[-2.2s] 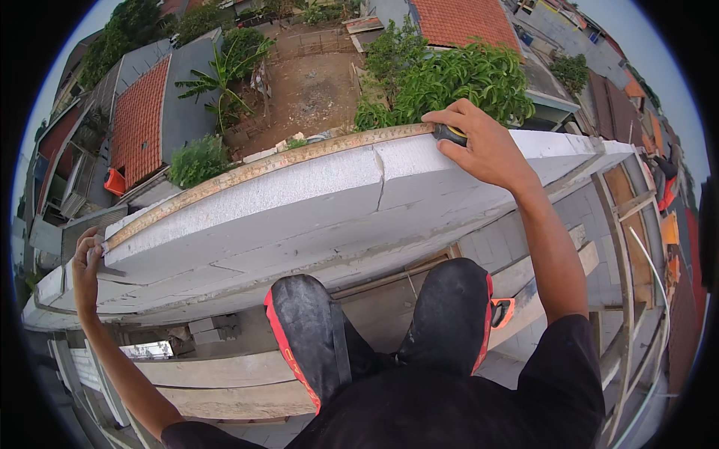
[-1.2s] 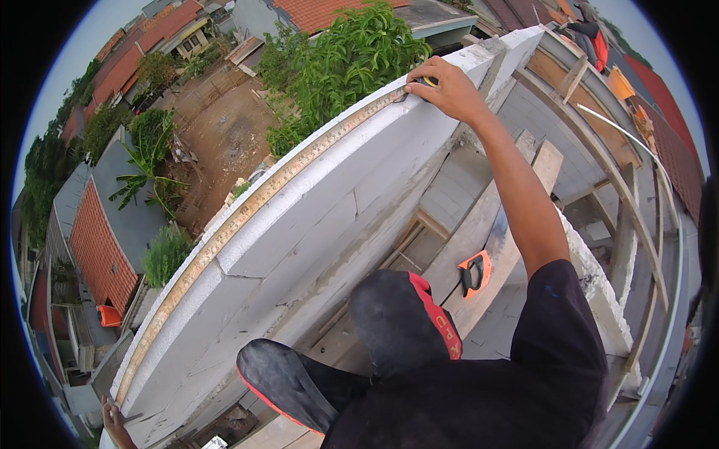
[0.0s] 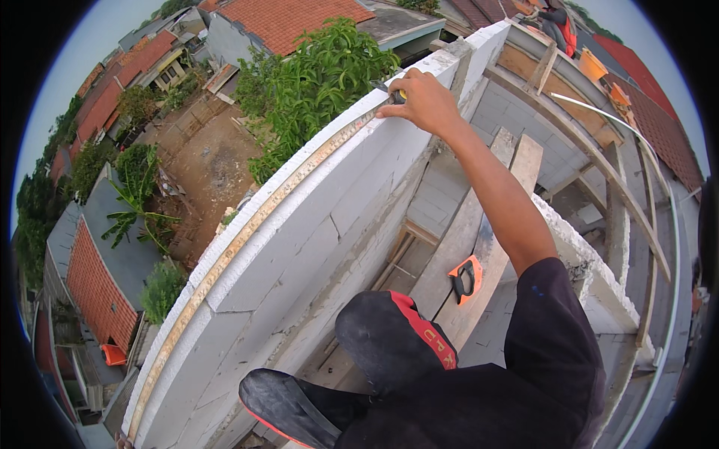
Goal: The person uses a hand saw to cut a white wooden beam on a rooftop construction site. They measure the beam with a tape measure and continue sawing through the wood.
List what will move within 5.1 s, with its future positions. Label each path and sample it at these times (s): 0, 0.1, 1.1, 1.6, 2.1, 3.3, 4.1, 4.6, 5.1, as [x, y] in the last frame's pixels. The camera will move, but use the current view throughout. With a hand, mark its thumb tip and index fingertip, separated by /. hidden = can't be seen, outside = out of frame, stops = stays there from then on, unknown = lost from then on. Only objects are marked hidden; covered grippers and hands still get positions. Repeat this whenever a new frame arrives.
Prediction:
black and yellow tape measure: [398, 97] [397, 97] [381, 103] [371, 108] [358, 103] [385, 95] [372, 101] stops
right hand: [381, 115]/[394, 94] [379, 116]/[394, 96] [378, 117]/[383, 105] [372, 122]/[378, 106] [362, 117]/[370, 104] [381, 112]/[388, 95] [375, 117]/[379, 102] stops

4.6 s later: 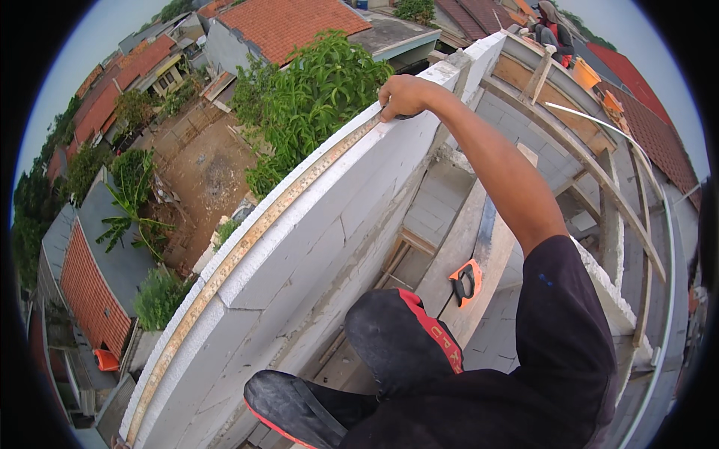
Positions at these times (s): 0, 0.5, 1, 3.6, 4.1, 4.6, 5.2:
black and yellow tape measure: [385, 108] [385, 107] [387, 107] [414, 254] [342, 296] [319, 314] [271, 332]
right hand: [384, 122]/[386, 109] [383, 122]/[384, 109] [387, 119]/[387, 109] [404, 284]/[395, 254] [325, 325]/[315, 270] [303, 318]/[299, 272] [291, 315]/[293, 260]

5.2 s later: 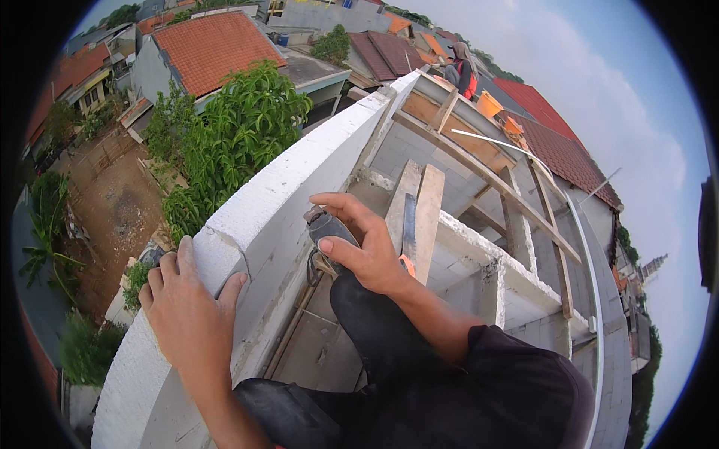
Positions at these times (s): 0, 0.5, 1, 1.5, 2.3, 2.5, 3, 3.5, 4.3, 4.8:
black and yellow tape measure: [329, 233] [402, 249] [431, 219] [426, 211] [428, 201] stops
hand saw with orange handle: [408, 241] [408, 241] [408, 241] [408, 241] [410, 239] [409, 245] [411, 237] [451, 156] [373, 125] [376, 124]
left hand: [233, 282]/[178, 242] [221, 284]/[172, 250] [198, 251]/[160, 256] [284, 181]/[226, 189] [278, 183]/[240, 187] [285, 178]/[246, 182] [291, 177]/[255, 172] [305, 184]/[263, 165] [335, 161]/[299, 132] [326, 164]/[295, 137]
right hand: [318, 245]/[316, 199] [394, 242]/[400, 242] [421, 216]/[434, 217] [418, 212]/[428, 204] [397, 275]/[403, 265] [396, 291]/[404, 278] [394, 276]/[400, 273] [457, 199]/[454, 200] [429, 143]/[413, 137] [433, 136]/[416, 132]

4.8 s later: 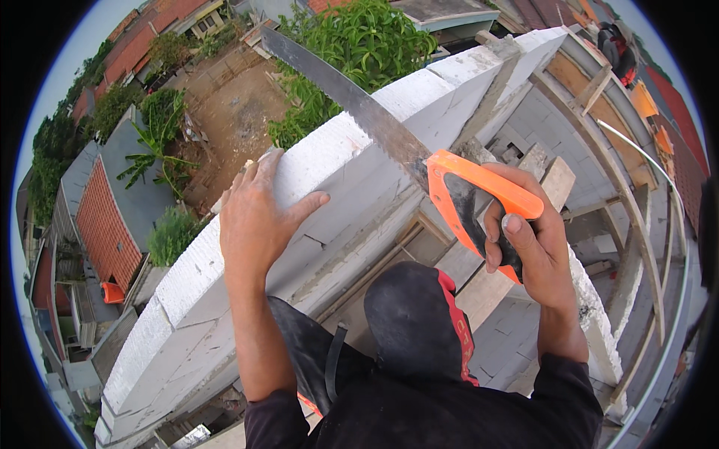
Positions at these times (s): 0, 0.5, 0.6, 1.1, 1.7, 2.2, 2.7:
hand saw with orange handle: [399, 140] [416, 158] [404, 150] [390, 126] [387, 163] [394, 167] [394, 180]
right hand: [510, 206]/[487, 171] [533, 229]/[511, 189] [527, 221]/[502, 184] [519, 191]/[486, 157] [498, 244]/[483, 203] [505, 248]/[489, 206] [496, 268]/[484, 228]

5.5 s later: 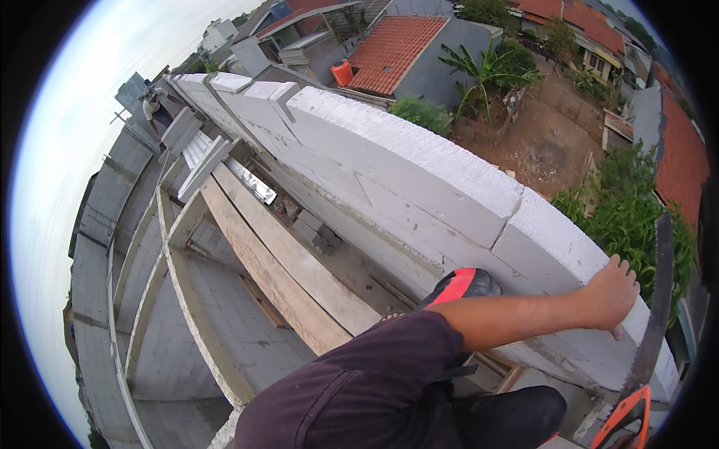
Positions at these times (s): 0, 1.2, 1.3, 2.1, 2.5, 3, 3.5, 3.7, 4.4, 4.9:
hand saw with orange handle: [645, 359] [658, 383] [660, 381] [649, 367] [657, 361] [661, 365] [663, 364] [656, 376] [635, 416] [647, 402]
left hand: [611, 339]/[624, 288] [620, 340]/[641, 288] [619, 340]/[642, 288] [618, 350]/[638, 300] [622, 344]/[640, 301] [623, 347]/[641, 303] [619, 347]/[640, 295] [618, 343]/[638, 292] stops

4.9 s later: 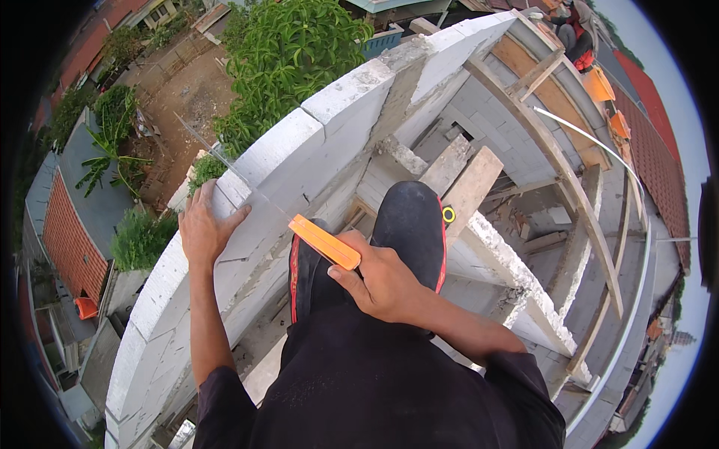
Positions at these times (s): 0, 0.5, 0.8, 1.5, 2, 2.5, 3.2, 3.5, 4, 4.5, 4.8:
hand saw with orange handle: [279, 211] [274, 202] [311, 231] [290, 221] [277, 210] [316, 239] [278, 210] [287, 220] [307, 234] [310, 233] [281, 210]
right hand: [339, 279]/[345, 252] [324, 268]/[327, 236] [365, 303]/[369, 276] [341, 283]/[347, 261] [321, 264]/[327, 244] [366, 307]/[368, 271] [338, 276]/[344, 249] [359, 285]/[360, 262] [380, 299]/[378, 274] [377, 294]/[379, 288] [336, 280]/[339, 265]

